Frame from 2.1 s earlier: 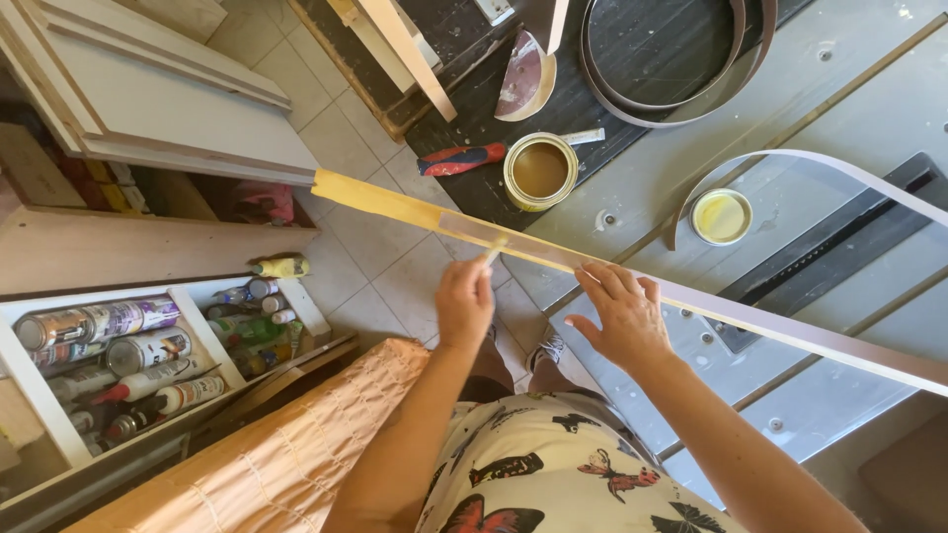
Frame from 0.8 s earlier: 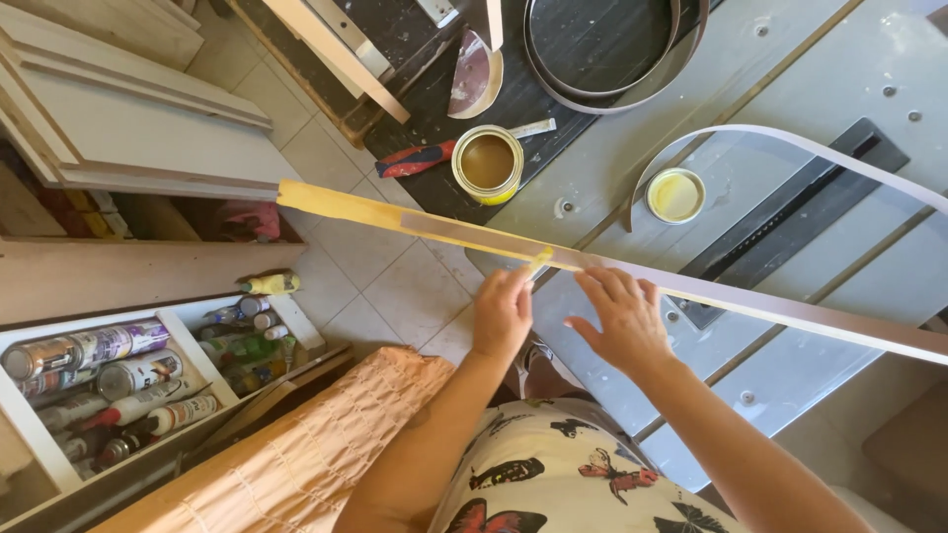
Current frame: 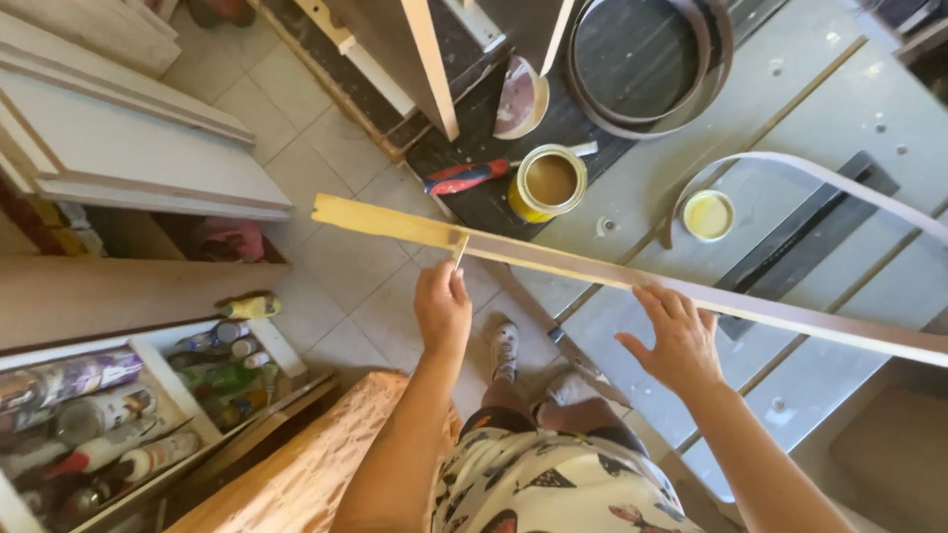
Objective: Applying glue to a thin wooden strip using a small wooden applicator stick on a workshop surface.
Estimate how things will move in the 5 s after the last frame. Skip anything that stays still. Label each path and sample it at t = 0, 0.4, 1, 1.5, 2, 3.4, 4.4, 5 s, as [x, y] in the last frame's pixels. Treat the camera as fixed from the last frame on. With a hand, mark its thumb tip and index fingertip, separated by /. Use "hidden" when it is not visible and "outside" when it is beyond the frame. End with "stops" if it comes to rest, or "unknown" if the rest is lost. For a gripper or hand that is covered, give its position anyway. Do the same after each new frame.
small wooden applicator stick: [458, 253] [455, 253] [572, 280] [560, 275] [594, 278] [597, 287] [465, 258] [571, 280]
thin brown edging strip: [704, 296] [736, 300] [745, 300] [740, 299] stops
long pale wooden slat: [652, 292] [674, 295] [737, 309] [729, 303] [727, 305] [728, 310] [709, 303] [727, 309]
left hand: [455, 271]/[457, 269] [457, 273]/[458, 270] [573, 304]/[572, 295] [561, 301]/[563, 289] [588, 301]/[591, 290] [576, 305]/[581, 293] [467, 279]/[465, 272] [573, 302]/[573, 294]
right hand: [621, 337]/[637, 290] [628, 340]/[638, 289] [679, 350]/[683, 302] stops

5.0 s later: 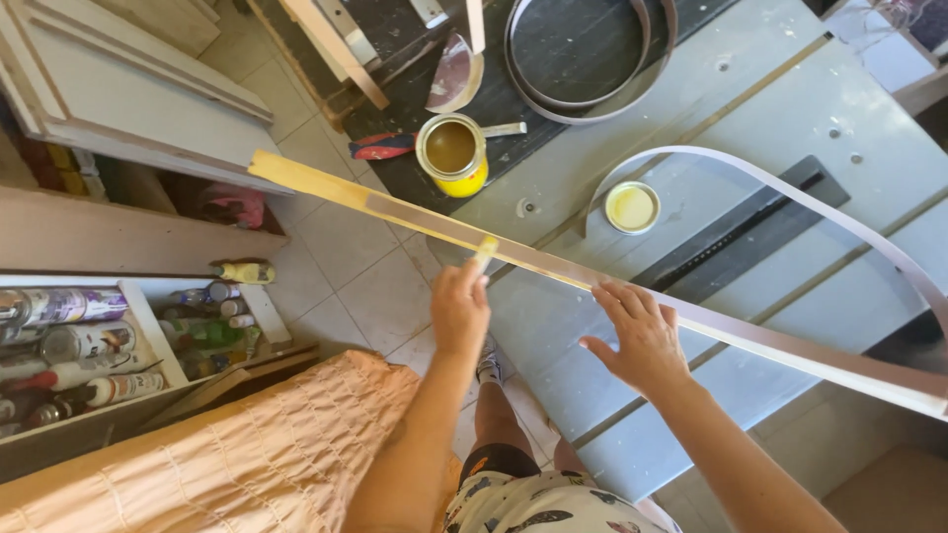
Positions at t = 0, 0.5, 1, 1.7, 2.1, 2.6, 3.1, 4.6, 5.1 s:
small wooden applicator stick: [481, 255] [575, 290] [594, 304] [622, 307] [603, 292] [609, 302] [549, 279] [438, 150] [423, 142]
thin brown edging strip: [644, 298] [641, 297] [641, 298] [627, 290] [628, 290] [625, 292] [634, 296] [634, 295] [642, 300]
long pale wooden slat: [634, 302] [655, 310] [671, 318] [630, 301] [646, 305] [649, 308] stops
left hand: [482, 278]/[481, 269] [568, 312]/[568, 300] [588, 318]/[588, 322] [598, 333]/[613, 305] [592, 323]/[600, 291] [601, 336]/[607, 303] [551, 310]/[551, 284] [432, 172]/[425, 155] [424, 168]/[429, 158]
right hand: [584, 341]/[593, 291] [647, 362]/[662, 315] [652, 373]/[666, 322] [650, 369]/[661, 318] [660, 374]/[663, 321] [724, 348]/[715, 310] [740, 349]/[725, 331] [750, 352]/[743, 332] [752, 353]/[746, 335]

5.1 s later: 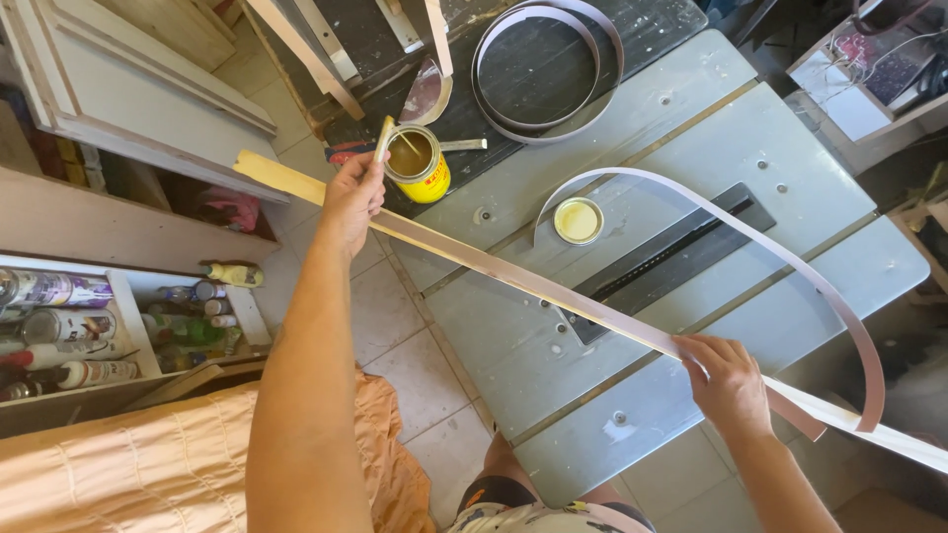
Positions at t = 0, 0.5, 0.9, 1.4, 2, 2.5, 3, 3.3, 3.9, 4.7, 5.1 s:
small wooden applicator stick: [382, 142] [384, 143] [358, 108] [392, 92] [590, 323] [632, 336] [632, 337] [611, 332] [564, 301] [680, 356] [677, 354]
long pale wooden slat: [592, 317] [587, 314] [584, 310] [561, 302] [582, 307] [583, 308] [581, 307] [583, 307] [582, 308] [587, 308] [596, 312]
left hand: [382, 166]/[389, 158] [387, 166]/[375, 143] [348, 126]/[359, 127] [373, 138]/[386, 135] [583, 340]/[580, 328] [616, 352]/[621, 338] [616, 354]/[624, 335] [604, 354]/[611, 334] [564, 325]/[566, 307] [670, 376]/[676, 360] [667, 377]/[674, 360]
right hand: [682, 359]/[675, 340] [681, 356]/[672, 340] [681, 353]/[672, 338] [686, 351]/[677, 340] [733, 378]/[723, 368] [735, 378]/[729, 374] [738, 378]/[732, 377] [738, 378]/[732, 377] [740, 379]/[734, 377] [741, 377]/[737, 379] [766, 386]/[765, 388]

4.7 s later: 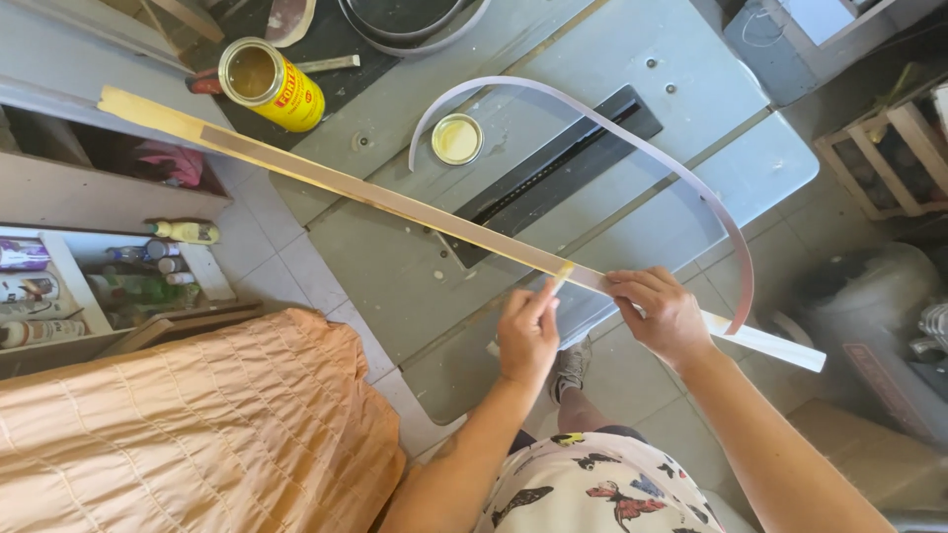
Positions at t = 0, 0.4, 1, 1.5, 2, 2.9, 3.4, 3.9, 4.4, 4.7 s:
small wooden applicator stick: [558, 278] [557, 277] [605, 301] [568, 286] [521, 265] [510, 260] [586, 290] [618, 314] [643, 317] [629, 319]
left hand: [550, 300]/[554, 282] [548, 300]/[553, 283] [581, 318]/[596, 301] [550, 306]/[557, 287] [507, 287]/[513, 266] [507, 286]/[507, 264] [578, 316]/[586, 298] [613, 329]/[615, 320] [630, 333]/[631, 339] [621, 334]/[622, 338]
right hand: [615, 295]/[609, 297] [638, 303]/[635, 304] [655, 309]/[653, 309] [654, 309]/[652, 310] [653, 308]/[650, 310] [669, 314]/[666, 315] [680, 328]/[669, 316] [676, 351]/[670, 321] stops

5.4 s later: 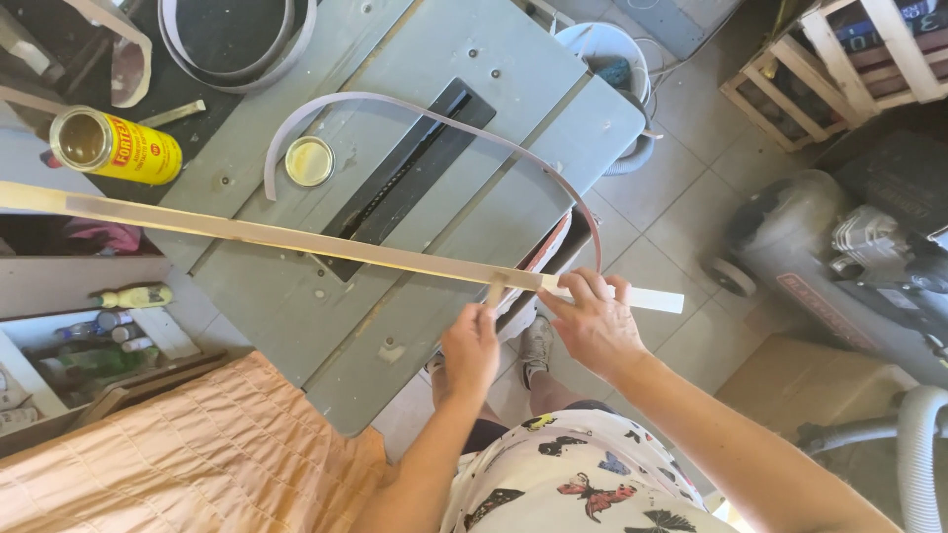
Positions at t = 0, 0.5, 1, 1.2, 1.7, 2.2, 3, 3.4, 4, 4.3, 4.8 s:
small wooden applicator stick: [493, 293] [514, 295] [465, 285] [524, 294] [467, 285] [449, 278] [516, 289] [483, 288] [433, 278] [463, 281] [519, 292]
left hand: [492, 310]/[496, 316] [498, 309]/[503, 317] [472, 308]/[480, 315] [514, 308]/[515, 314] [467, 306]/[474, 313] [449, 309]/[452, 289] [501, 314]/[511, 288] [474, 320]/[481, 288] [438, 312]/[440, 279] [460, 314]/[469, 283] [508, 323]/[524, 295]

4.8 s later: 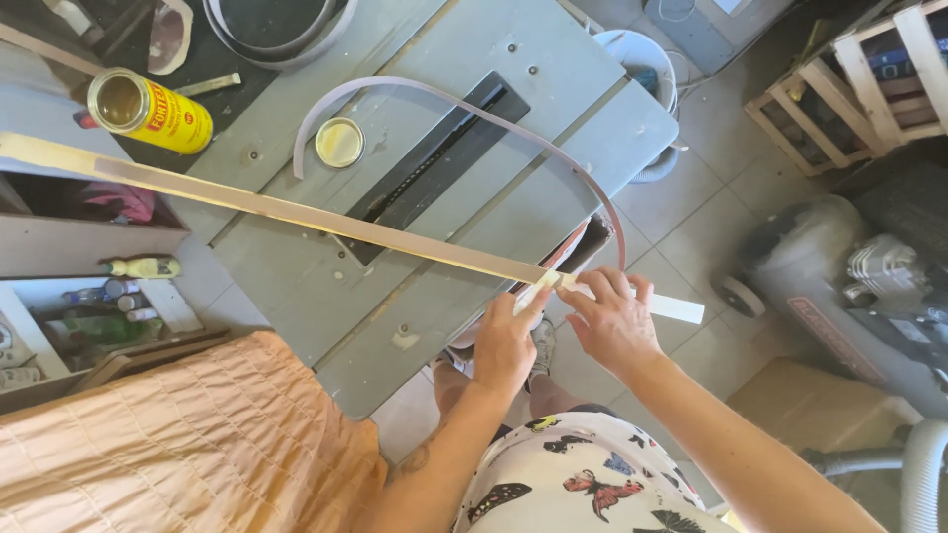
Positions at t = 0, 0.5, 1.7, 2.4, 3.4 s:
small wooden applicator stick: [536, 290] [439, 266] [427, 279] [335, 270] [170, 249]
thin brown edging strip: [335, 222] [337, 222] [321, 223] [303, 215] [341, 207]
long pale wooden slat: [353, 232] [357, 232] [356, 235] [323, 224] [369, 216]
left hand: [522, 321]/[541, 294] [439, 302]/[447, 269] [423, 312]/[430, 280] [342, 306]/[336, 273] [150, 277]/[161, 271]
right hand: [573, 317]/[563, 294] [573, 317]/[565, 295] [557, 286]/[558, 286] [527, 287]/[530, 255] [561, 284]/[561, 261]

